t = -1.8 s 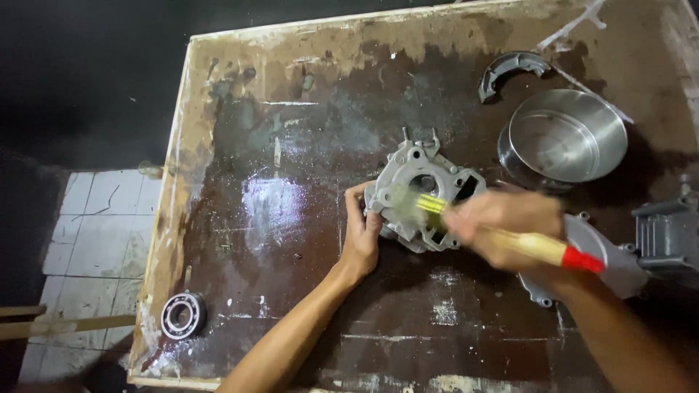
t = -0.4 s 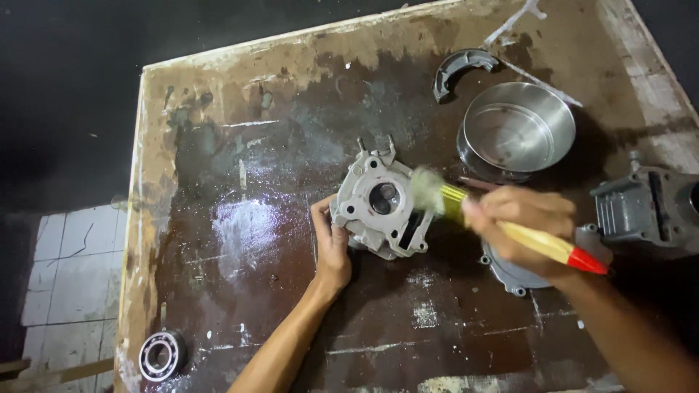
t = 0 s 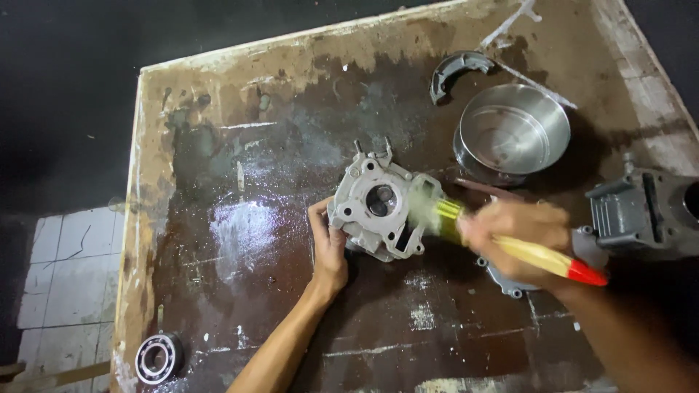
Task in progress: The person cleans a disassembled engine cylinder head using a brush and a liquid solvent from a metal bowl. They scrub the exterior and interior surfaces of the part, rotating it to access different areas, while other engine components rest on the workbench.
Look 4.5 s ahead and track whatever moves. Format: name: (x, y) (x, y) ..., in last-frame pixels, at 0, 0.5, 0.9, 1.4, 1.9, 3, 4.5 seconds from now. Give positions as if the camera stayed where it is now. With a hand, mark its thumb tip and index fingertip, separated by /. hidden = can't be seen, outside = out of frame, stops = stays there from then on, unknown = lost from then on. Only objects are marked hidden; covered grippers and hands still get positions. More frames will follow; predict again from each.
yellow brush with red tip: (505, 241) (499, 228) (468, 272) (437, 257) (437, 221) (424, 219) (491, 241)
right hand: (466, 225)/(479, 233) (460, 215)/(469, 226) (451, 274)/(450, 271) (406, 229)/(413, 230) (407, 211)/(415, 214) (393, 199)/(408, 202) (461, 238)/(472, 244)

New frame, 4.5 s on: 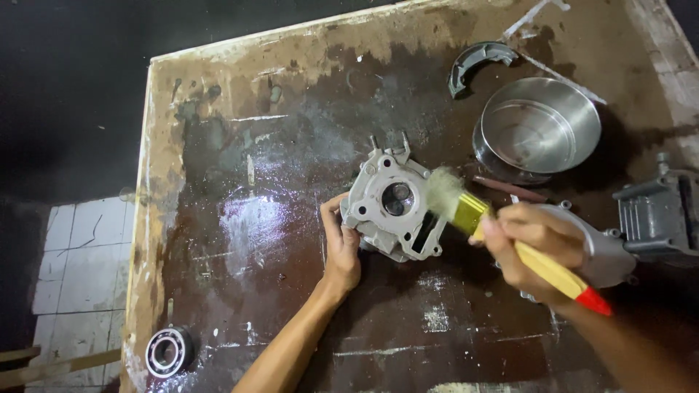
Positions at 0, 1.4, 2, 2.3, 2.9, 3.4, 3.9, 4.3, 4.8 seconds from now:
yellow brush with red tip: (513, 245) (459, 240) (504, 267) (536, 243) (539, 247) (511, 278) (509, 263) (499, 280) (492, 277)
right hand: (480, 239)/(492, 247) (435, 218)/(445, 224) (475, 236)/(487, 241) (504, 221)/(518, 226) (505, 227)/(517, 230) (485, 260)/(487, 262) (495, 228)/(508, 227) (478, 261)/(493, 267) (465, 243)/(480, 251)

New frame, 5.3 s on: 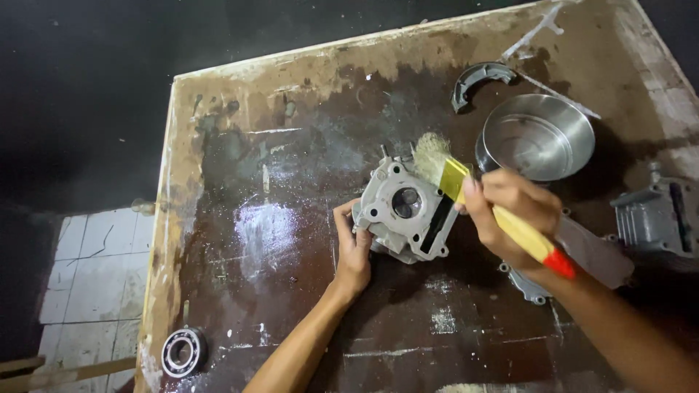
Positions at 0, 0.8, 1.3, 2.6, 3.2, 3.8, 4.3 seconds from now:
yellow brush with red tip: (494, 210) (489, 210) (466, 248) (462, 230) (507, 251) (526, 235) (525, 234)
left hand: (363, 227)/(360, 203) (364, 233)/(363, 206) (366, 232)/(361, 207) (358, 230)/(360, 205) (358, 226)/(360, 207) (371, 222)/(357, 203) (386, 236)/(380, 160)
right hand: (458, 206)/(464, 211) (458, 190)/(464, 201) (431, 230)/(443, 235) (431, 212)/(439, 222) (471, 234)/(477, 236) (498, 227)/(509, 230) (500, 223)/(509, 224)

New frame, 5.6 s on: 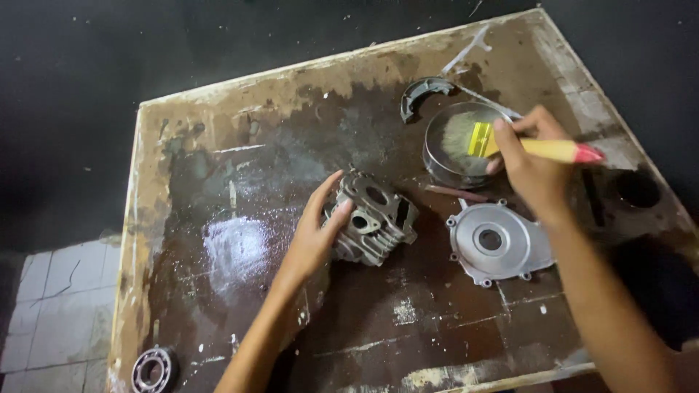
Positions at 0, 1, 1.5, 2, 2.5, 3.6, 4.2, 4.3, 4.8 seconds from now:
grey metal cylinder head: (369, 217) (362, 222) (356, 224) (362, 214) (364, 212) (366, 214) (366, 214) (367, 216) (372, 215)
yellow brush with red tip: (520, 145) (430, 205) (430, 238) (428, 243) (424, 253) (408, 244) (417, 218) (409, 215) (435, 213)
left hand: (349, 206)/(338, 174) (369, 265)/(338, 209) (364, 271)/(328, 218) (374, 255)/(331, 193) (375, 253)/(327, 188) (374, 255)/(329, 194) (375, 256)/(331, 194) stops
right hand: (506, 124)/(518, 133) (411, 187)/(425, 191) (403, 231)/(420, 238) (398, 234)/(401, 235) (404, 233)/(414, 239) (388, 228)/(396, 237) (386, 210)/(394, 219) (394, 191)/(403, 202) (410, 187)/(418, 197)

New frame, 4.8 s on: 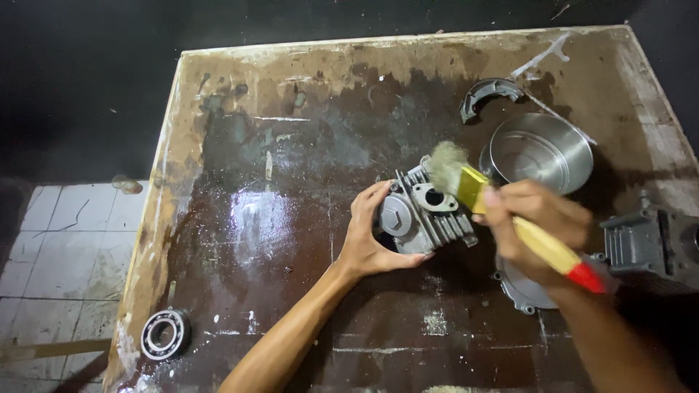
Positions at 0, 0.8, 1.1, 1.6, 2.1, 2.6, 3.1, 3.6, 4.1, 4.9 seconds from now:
yellow brush with red tip: (512, 222) (501, 221) (491, 234) (502, 220) (500, 225) (508, 224) (515, 219) (496, 233) (495, 234) (505, 232)
right hand: (486, 189)/(495, 201) (467, 196)/(474, 210) (466, 207)/(464, 220) (479, 186)/(490, 205) (477, 193)/(486, 212) (477, 194)/(483, 209) (476, 199)/(475, 212) (456, 219)/(462, 236) (456, 214)/(466, 235) (467, 213)/(466, 226)

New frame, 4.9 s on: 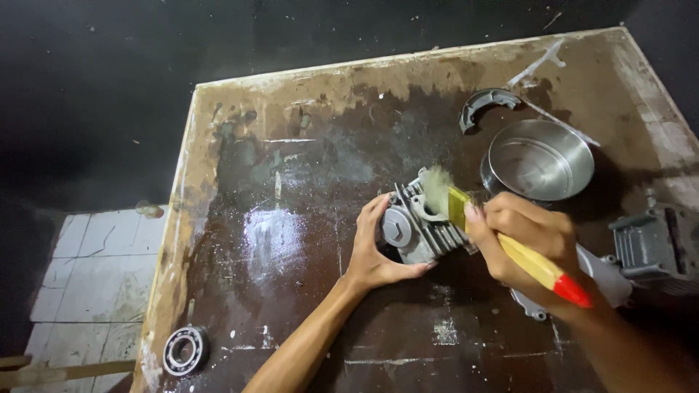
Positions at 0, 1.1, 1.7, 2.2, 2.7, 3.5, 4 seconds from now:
yellow brush with red tip: (500, 239) (482, 259) (502, 243) (489, 247) (495, 246) (487, 248) (514, 256)
right hand: (463, 221)/(462, 234) (451, 231)/(473, 249) (465, 233)/(463, 233) (462, 221)/(476, 242) (464, 216)/(479, 239) (462, 228)/(461, 231) (477, 235)/(482, 235)

